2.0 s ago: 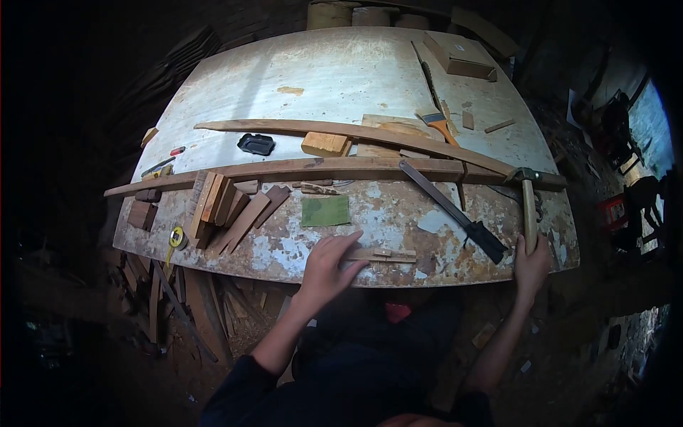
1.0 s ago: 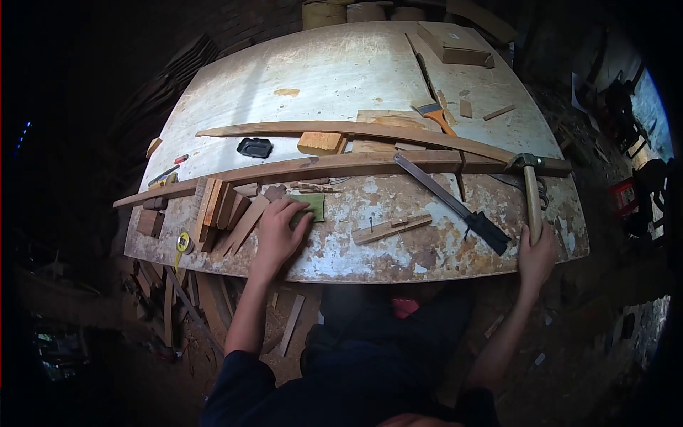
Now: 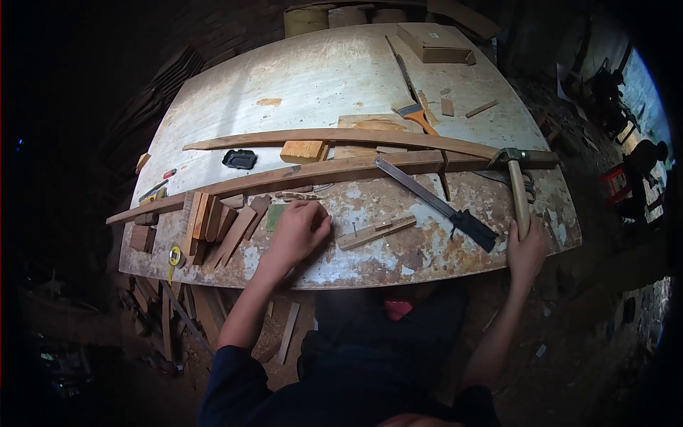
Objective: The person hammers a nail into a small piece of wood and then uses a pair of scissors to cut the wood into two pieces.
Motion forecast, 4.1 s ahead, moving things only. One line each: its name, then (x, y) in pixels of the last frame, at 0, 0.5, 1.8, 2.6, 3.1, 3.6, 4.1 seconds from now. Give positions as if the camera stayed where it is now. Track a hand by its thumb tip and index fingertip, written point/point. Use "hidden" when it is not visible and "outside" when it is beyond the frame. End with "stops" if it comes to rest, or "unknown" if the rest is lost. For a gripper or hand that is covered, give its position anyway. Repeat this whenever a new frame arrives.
small nail: hidden (364, 231) (383, 218) stops
left hand: (327, 221)/(319, 221) (359, 243)/(365, 232) (375, 225)/(380, 217) (380, 228)/(384, 220) (377, 228)/(382, 218) (373, 229)/(381, 218) (378, 226)/(384, 217)

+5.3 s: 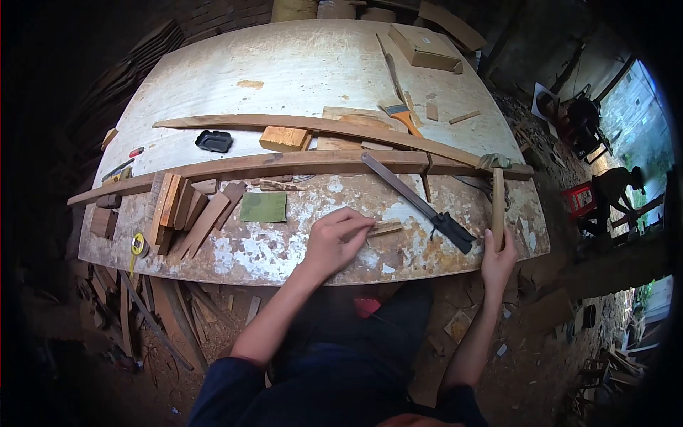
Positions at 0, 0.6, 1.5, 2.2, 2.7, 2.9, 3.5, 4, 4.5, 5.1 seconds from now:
claw hammer with wooden handle: (498, 203) (438, 228) (410, 260) (395, 275) (401, 274) (398, 272) (397, 269) (402, 274) (397, 270) (426, 272)
small wood strip with a nail in it: (376, 231) (375, 230) (371, 231) (352, 234) (352, 234) (352, 234) (353, 234) (354, 235) (358, 233) (370, 232)
left hand: (366, 229)/(371, 222) (366, 229)/(372, 220) (363, 228)/(367, 196) (362, 231)/(367, 197) (361, 229)/(365, 195) (362, 228)/(366, 194) (363, 231)/(361, 190) (363, 232)/(361, 189) (368, 235)/(364, 190) (370, 242)/(371, 203)
right hand: (490, 230)/(499, 223) (432, 255)/(423, 245) (408, 303)/(406, 274) (395, 318)/(391, 290) (397, 318)/(392, 287) (396, 318)/(392, 287) (397, 313)/(393, 285) (396, 318)/(393, 286) (396, 312)/(391, 285) (420, 310)/(416, 285)

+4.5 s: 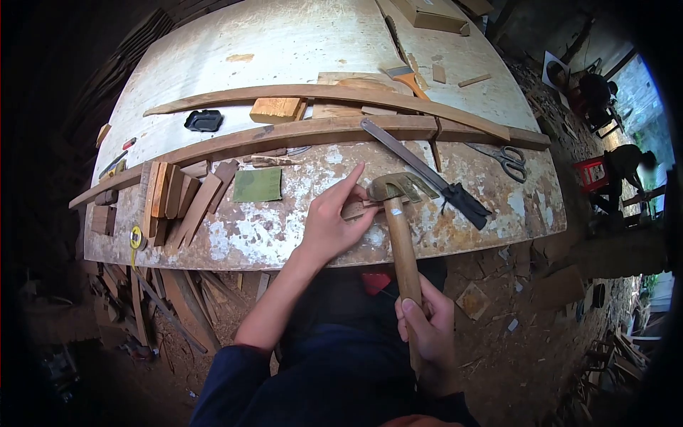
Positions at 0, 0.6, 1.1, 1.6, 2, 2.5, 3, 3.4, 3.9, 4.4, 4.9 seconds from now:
claw hammer with wooden handle: (403, 252) (437, 253) (447, 254) (450, 250) (444, 240) (435, 246) stops
small wood strip with a nail in it: (361, 208) (374, 207) (379, 217) (359, 209) stops
small nail: hidden hidden hidden hidden hidden hidden hidden (351, 201) (363, 200) (392, 214) (392, 219)
left hand: (371, 211)/(364, 161) (373, 220)/(371, 176) (368, 214)/(380, 205) (344, 240)/(343, 229) (292, 189)/(288, 182) (307, 194)/(303, 189) (305, 188)/(299, 187) (337, 206)/(346, 202) (355, 209)/(360, 200) (384, 218)/(390, 209) (380, 224)/(389, 215)
right hand: (402, 300)/(397, 268) (429, 297)/(425, 267) (443, 292)/(431, 279) (447, 285)/(436, 269) (436, 276)/(431, 257) (432, 276)/(422, 266) (433, 276)/(424, 261) stops

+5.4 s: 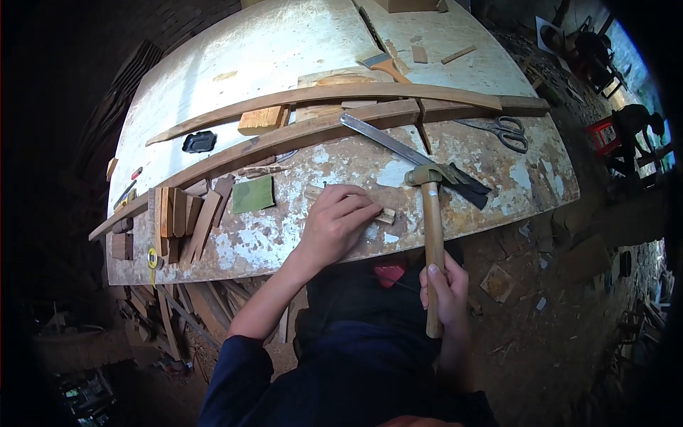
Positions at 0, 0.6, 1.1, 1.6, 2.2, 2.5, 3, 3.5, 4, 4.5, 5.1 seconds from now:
claw hammer with wooden handle: (433, 232) (433, 230) (432, 231) (435, 231) (434, 232) (434, 231) (433, 230) (433, 232) (492, 263) (430, 262) (429, 272)
small wood strip with a nail in it: (381, 213) (378, 211) (375, 213) (370, 215) (351, 201) (351, 199) (321, 194) (321, 195) stops
small nail: (382, 209) (379, 210) (378, 204) (376, 204) (387, 212) (391, 214) (394, 216) (394, 219) (394, 217) (391, 214) (387, 216)
left hand: (370, 218)/(378, 206) (367, 219)/(376, 207) (370, 215)/(381, 192) (368, 215)/(376, 196) (376, 215)/(383, 206) (379, 218)/(387, 211) (379, 220)/(390, 211) (384, 221)/(389, 215) (385, 221)/(390, 214) (384, 219)/(389, 189) (380, 220)/(378, 175)
right hand: (429, 265)/(423, 247) (429, 265)/(423, 246) (427, 266)/(423, 245) (423, 264)/(419, 242) (420, 265)/(417, 241) (420, 265)/(418, 240) (419, 265)/(417, 241) (418, 266)/(418, 241) (444, 284)/(464, 242) (424, 288)/(421, 258) (421, 303)/(419, 266)

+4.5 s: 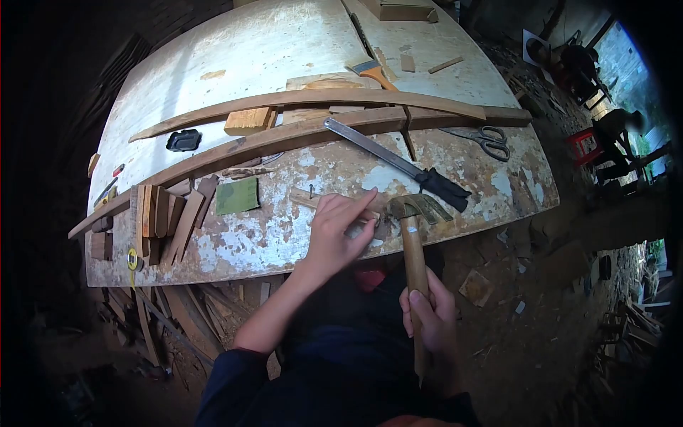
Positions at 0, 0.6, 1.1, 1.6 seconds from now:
claw hammer with wooden handle: (415, 265) (416, 274) (403, 274) (411, 272)
left hand: (370, 222)/(376, 193) (365, 224)/(366, 179) (364, 224)/(368, 181) (369, 225)/(371, 185)
right hand: (410, 290)/(406, 261) (409, 304)/(405, 269) (398, 303)/(394, 275) (403, 304)/(405, 263)

